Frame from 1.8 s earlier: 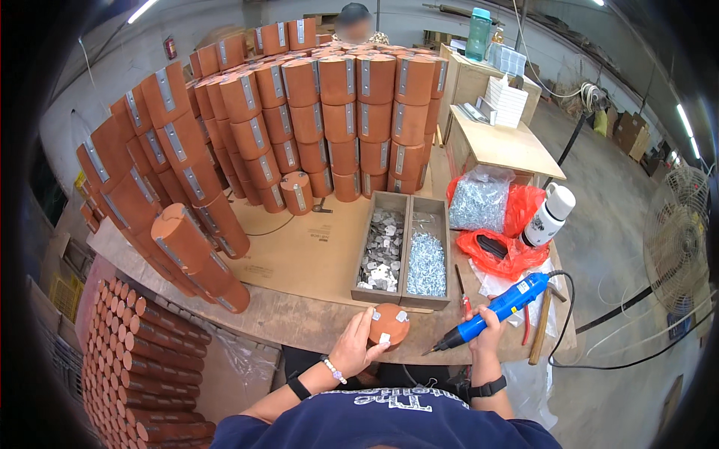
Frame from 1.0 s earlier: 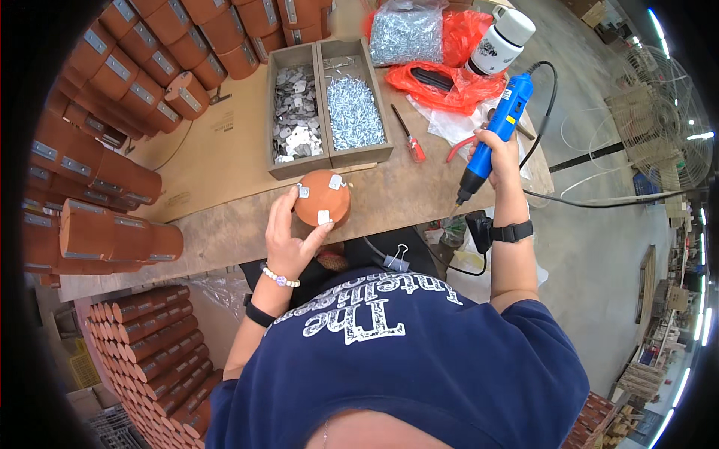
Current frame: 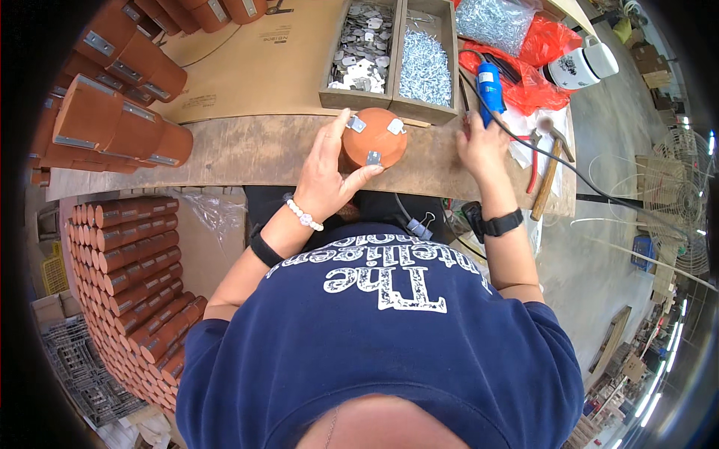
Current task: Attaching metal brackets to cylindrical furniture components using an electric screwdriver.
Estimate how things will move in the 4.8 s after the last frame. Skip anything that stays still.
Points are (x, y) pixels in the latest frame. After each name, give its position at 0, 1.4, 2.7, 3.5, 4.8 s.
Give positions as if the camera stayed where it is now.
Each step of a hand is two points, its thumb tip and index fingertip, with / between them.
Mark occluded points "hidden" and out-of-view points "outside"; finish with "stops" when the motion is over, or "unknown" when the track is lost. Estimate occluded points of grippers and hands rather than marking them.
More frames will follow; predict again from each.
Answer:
blue electric screwdriver: (490, 99) (485, 84) stops
red-handled hand screwdriver: (465, 103) (425, 141) (405, 147) (390, 137) (458, 122)
left hand: (379, 170)/(354, 117) (377, 170)/(375, 147) (376, 169)/(373, 149) (375, 171)/(370, 152) (384, 167)/(382, 122)
right hand: (463, 132)/(477, 108) (465, 106)/(451, 119) (447, 144)/(438, 152) (405, 96)/(406, 126) (505, 84)/(506, 71)

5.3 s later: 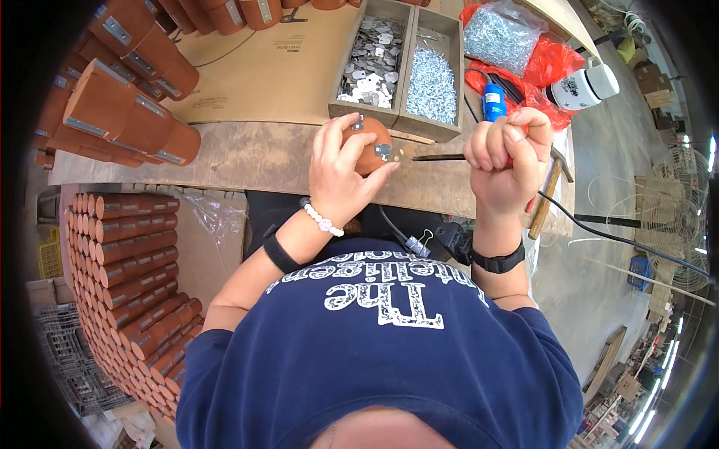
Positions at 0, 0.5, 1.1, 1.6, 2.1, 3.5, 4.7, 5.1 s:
brown cylinder with metal brackets: (366, 146) (364, 164) (355, 160) (358, 166) (242, 49) outside stops
red-handled hand screwdriver: (463, 157) (475, 163) (495, 144) (467, 153) (472, 140) stops
left hand: (388, 167)/(375, 139) (366, 190)/(373, 140) (365, 192)/(327, 132) (361, 197)/(329, 167) (251, 74)/(230, 45) outside (275, 0)/(233, 8) (278, 1)/(239, 7)
right hand: (510, 130)/(516, 120) (524, 142)/(529, 132) (487, 151)/(494, 146) (458, 160)/(460, 150) (446, 188)/(456, 161) (456, 190)/(463, 182) stops

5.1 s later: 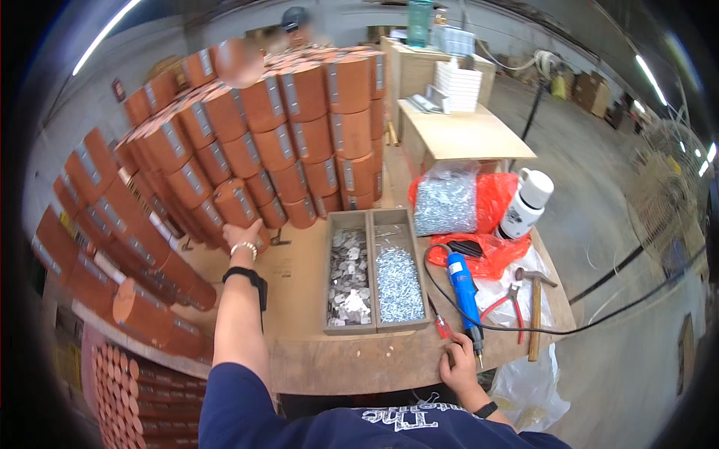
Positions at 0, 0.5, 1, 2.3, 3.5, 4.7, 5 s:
blue electric screwdriver: (465, 297) (465, 297) (465, 297) (471, 292) (519, 359) (540, 363) (556, 352)
brown cylinder with metal brackets: (140, 309) (140, 309) (141, 309) (363, 360) (376, 355) stops
left hand: (260, 221)/(231, 225) (234, 242)/(193, 227) (157, 301)/(117, 315) (369, 393)/(342, 343) (392, 296)/(395, 286) (393, 293)/(391, 288) (393, 295)/(394, 292)
right hand: (447, 354)/(449, 347) (452, 351)/(453, 344) (439, 326)/(445, 307) (475, 306)/(490, 283) (539, 337)/(530, 294) (543, 340)/(541, 298) (541, 336)/(546, 296)

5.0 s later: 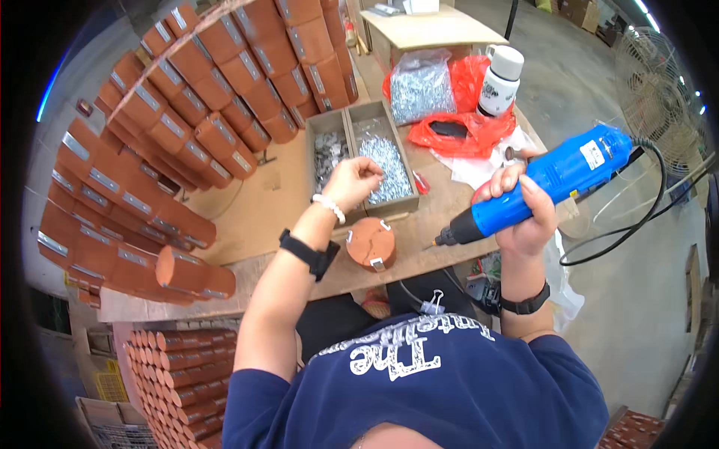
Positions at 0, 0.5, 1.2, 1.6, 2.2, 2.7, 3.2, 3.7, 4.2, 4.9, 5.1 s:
blue electric screwdriver: (543, 187) (529, 195) (523, 200) (524, 198) (538, 203) (538, 193) (535, 192) (542, 199) (533, 207) (523, 199) (525, 202)
small silver screw: (380, 175) (391, 255) (396, 255) (398, 258) (409, 263) (410, 265) (409, 272) (408, 272) (411, 277) (402, 274) (403, 273)
left hand: (380, 181)/(381, 179) (384, 266)/(386, 258) (387, 262)/(393, 260) (387, 259)/(394, 260) (400, 262)/(406, 268) (405, 267)/(410, 268) (406, 278)/(410, 276) (404, 273)/(404, 276) (405, 278)/(408, 284) (348, 218)/(349, 207) (335, 198)/(335, 193)
right hand: (529, 188)/(527, 150) (523, 201)/(517, 153) (512, 208)/(508, 160) (512, 208)/(506, 160) (522, 218)/(515, 161) (527, 206)/(515, 155) (521, 211)/(505, 198) (510, 222)/(511, 165) (507, 224)/(502, 164) (527, 201)/(507, 149) (528, 203)/(510, 150)

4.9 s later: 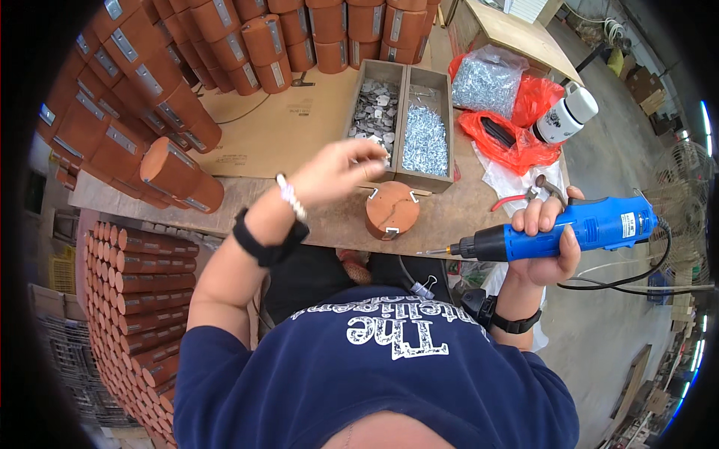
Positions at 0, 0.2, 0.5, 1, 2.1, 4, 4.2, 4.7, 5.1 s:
blue electric screwdriver: (567, 232) (567, 236) (570, 242) (569, 241) (570, 258) (582, 247) (584, 250) (570, 271) (572, 264)
small silver screw: (424, 253) (425, 252) (430, 252) (431, 250) (440, 246) (442, 236) (441, 238) (439, 247) (437, 255)
small square metal plate: hidden hidden (373, 145) (381, 154) (380, 200) (387, 211) stops
left hand: (380, 172)/(383, 161) (365, 146)/(365, 141) (368, 151)/(365, 143) (377, 161)/(376, 155) (373, 204)/(378, 204) unknown
right hand: (571, 236)/(572, 182) (571, 238)/(573, 184) (573, 244)/(577, 191) (571, 243)/(579, 196) (593, 262)/(599, 212) (578, 248)/(590, 208) (578, 251)/(591, 211) (577, 277)/(590, 229) (577, 268)/(588, 220)

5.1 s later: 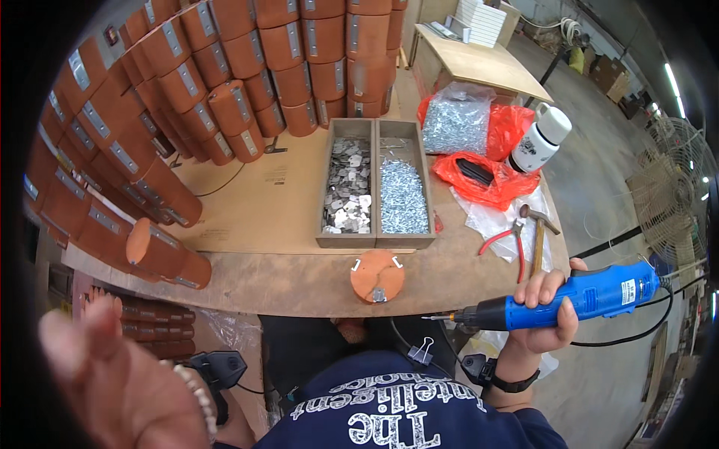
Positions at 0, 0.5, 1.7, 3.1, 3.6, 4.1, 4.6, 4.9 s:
blue electric screwdriver: (564, 301) (544, 287) (509, 278) (488, 266) (486, 263) (481, 258) (485, 261) (486, 265)
small silver screw: (427, 318) (398, 302) (378, 277) (360, 273) hidden hidden hidden hidden
left hand: outside/(60, 359) (376, 313)/(377, 292) (379, 307)/(378, 287) stops
right hand: (570, 305)/(576, 253) (530, 299)/(549, 235) (472, 289)/(511, 220) (411, 288)/(444, 227) (411, 288)/(441, 225) (404, 293)/(428, 223) (404, 294)/(429, 226) (400, 294)/(423, 228)

